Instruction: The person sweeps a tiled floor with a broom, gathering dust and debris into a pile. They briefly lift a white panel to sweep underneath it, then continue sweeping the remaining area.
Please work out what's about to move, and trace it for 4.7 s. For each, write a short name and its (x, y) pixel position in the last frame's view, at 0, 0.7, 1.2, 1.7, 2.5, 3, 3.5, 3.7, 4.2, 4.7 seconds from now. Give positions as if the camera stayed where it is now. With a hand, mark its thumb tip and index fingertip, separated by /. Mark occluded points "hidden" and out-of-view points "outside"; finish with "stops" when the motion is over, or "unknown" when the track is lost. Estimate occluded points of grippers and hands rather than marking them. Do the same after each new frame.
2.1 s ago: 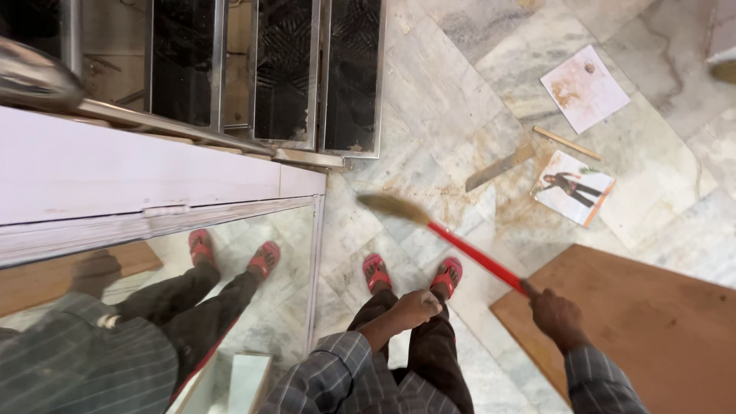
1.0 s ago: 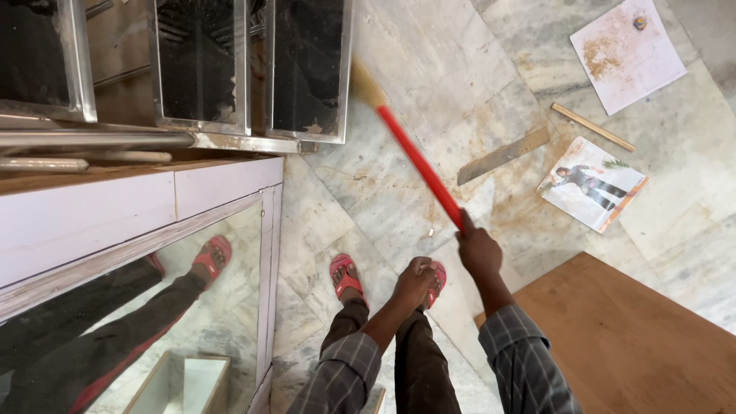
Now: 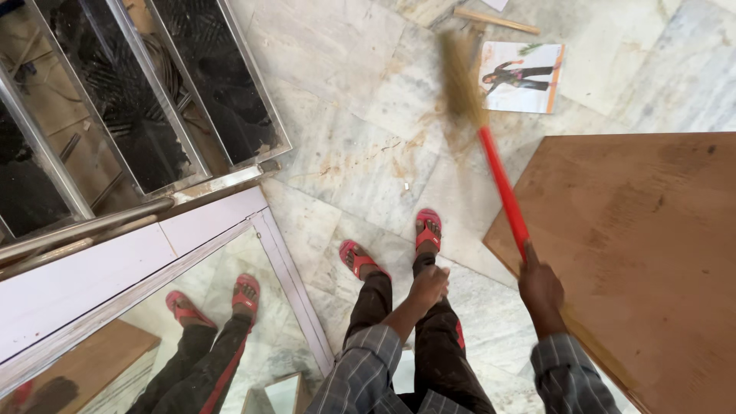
grass broom with red handle: (492, 159) (458, 238) (589, 157) (392, 267) (507, 175) (477, 155) outside (534, 110) (549, 84) (532, 68)
left hand: (449, 268)/(448, 275) (443, 321)/(442, 326) (466, 294)/(461, 282) (351, 289)/(345, 293) (421, 289)/(411, 294) (415, 159)/(412, 155) (482, 93)/(484, 74) (408, 157)/(415, 149) (474, 95)/(480, 82) (419, 76)/(442, 59)
right hand: (522, 263)/(529, 241) (520, 342)/(521, 316) (494, 301)/(488, 306) (321, 283)/(319, 283) (407, 310)/(394, 306) (411, 116)/(407, 116) (465, 78)/(466, 87) (375, 128)/(376, 135) (463, 67)/(452, 70) (395, 44)/(399, 62)

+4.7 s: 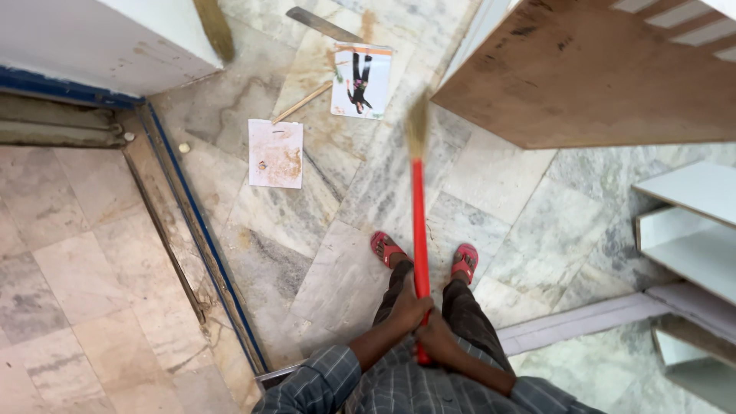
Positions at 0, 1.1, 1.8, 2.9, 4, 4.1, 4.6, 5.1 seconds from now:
grass broom with red handle: (419, 207) (260, 89) (366, 213) (403, 142) (389, 254) (373, 215) (314, 182) (315, 362)
left hand: (429, 298)/(411, 270) (357, 177)/(351, 168) (426, 197)/(436, 194) (446, 189)/(454, 193) (428, 238)/(442, 241) (417, 239)/(429, 239) (397, 244)/(414, 236) (335, 330)/(351, 319)
right hand: (415, 322)/(420, 312) (361, 211)/(366, 190) (450, 191)/(456, 185) (501, 122)/(486, 125) (447, 206)/(444, 208) (452, 168)/(440, 177) (437, 184)/(421, 178) (362, 312)/(358, 309)

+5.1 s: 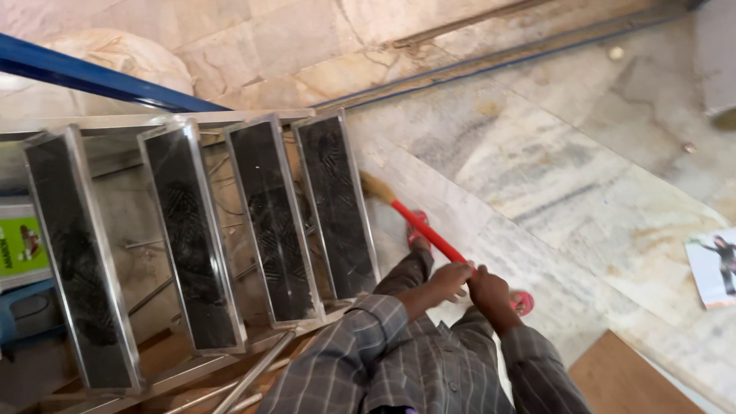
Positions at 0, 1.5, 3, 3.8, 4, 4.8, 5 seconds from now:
grass broom with red handle: (409, 217) (415, 175) (681, 85) outside outside outside outside
small round cream cap: (615, 53) (615, 53) (615, 53) (615, 53) outside outside outside
left hand: (471, 264)/(470, 273) (469, 215)/(467, 229) (618, 123)/(590, 141) (679, 48)/(642, 79) (652, 46)/(613, 75) (651, 22)/(613, 47) (656, 14)/(617, 44)
right hand: (474, 284)/(472, 278) (474, 261)/(472, 251) (664, 209)/(657, 196) (657, 88)/(653, 91) (622, 71)/(623, 75) (655, 48)/(650, 49) (630, 55)/(630, 56)

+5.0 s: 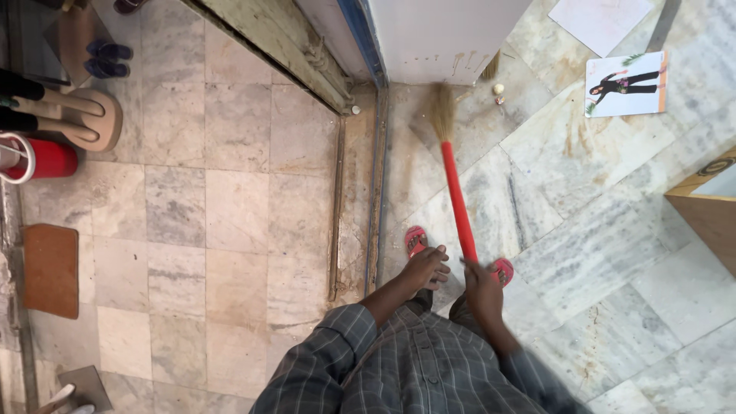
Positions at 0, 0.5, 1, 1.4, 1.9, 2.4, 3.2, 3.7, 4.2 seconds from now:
grass broom with red handle: (452, 175) (432, 163) (445, 179) (474, 171) (512, 204) (538, 192) (523, 222) (617, 173) (632, 211)
small round cream cap: (498, 89) (498, 89) (498, 89) (498, 89) (611, 71) hidden hidden hidden hidden
left hand: (443, 247)/(447, 258) (453, 238)/(454, 246) (470, 272)/(468, 282) (454, 246)/(455, 254) (485, 272)/(481, 283) (528, 262)/(521, 273) (574, 262)/(566, 274) (609, 251)/(597, 264) (624, 278)/(608, 293)
right hand: (468, 269)/(464, 260) (459, 228)/(455, 224) (470, 289)/(469, 282) (500, 245)/(496, 241) (549, 340)/(547, 317) (587, 271)/(582, 258) (603, 282)/(592, 268) (695, 302)/(691, 274) (734, 262)/(730, 251)

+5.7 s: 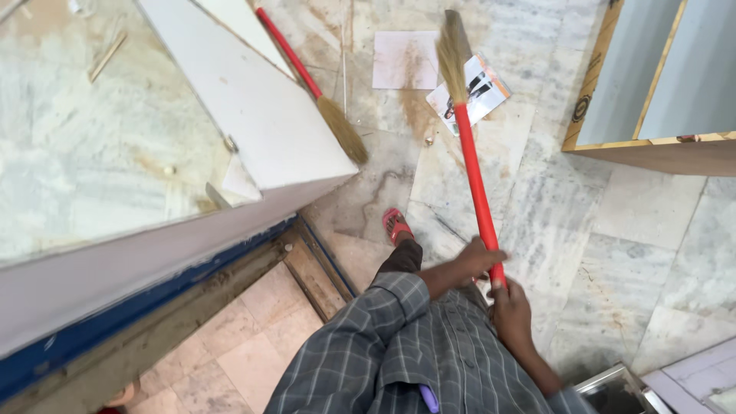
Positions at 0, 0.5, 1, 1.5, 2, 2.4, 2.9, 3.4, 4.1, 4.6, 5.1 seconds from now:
grass broom with red handle: (467, 144) (416, 210) (367, 44) (495, 214) (377, 74) (485, 128) (490, 135) (423, 26) outside outside outside
photo card of a person in black: (470, 94) (470, 94) (470, 94) (470, 94) outside outside stops
dusty white paper sheet: (406, 60) (406, 60) (392, 1) outside outside outside stops
left hand: (505, 251)/(496, 251) (415, 259)/(409, 265) (413, 145)/(402, 143) (464, 277)/(458, 280) (420, 155)/(413, 157) (505, 232)/(494, 230) (492, 185)/(482, 189) (466, 89)/(462, 92) outside outside outside
right hand: (500, 284)/(495, 283) (391, 271)/(388, 272) (405, 173)/(405, 170) (436, 278)/(432, 284) (419, 173)/(423, 173) (485, 248)/(491, 251) (469, 188)/(465, 196) (507, 154)/(511, 156) outside outside outside

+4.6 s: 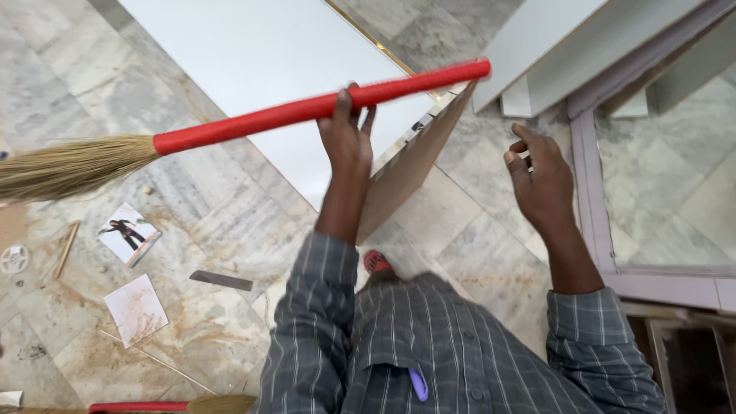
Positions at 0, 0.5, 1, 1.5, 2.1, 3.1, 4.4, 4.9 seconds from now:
grass broom with red handle: (236, 128) (317, 104) stops
white cabinet with brown end panel: (316, 86) (316, 86) (319, 95) (339, 125) (335, 120) (330, 101) outside outside
left hand: (343, 93)/(337, 89) (370, 60)/(376, 64) (396, 86)/(383, 94) (292, 254)/(307, 227) (306, 232)/(325, 222) (317, 213)/(333, 202) (444, 28)/(454, 20) outside/(448, 5)
right hand: (508, 156)/(517, 128) (506, 77)/(512, 59) (500, 36)/(474, 58) (481, 39)/(469, 69) (481, 44)/(470, 72) (483, 25)/(480, 40) unknown

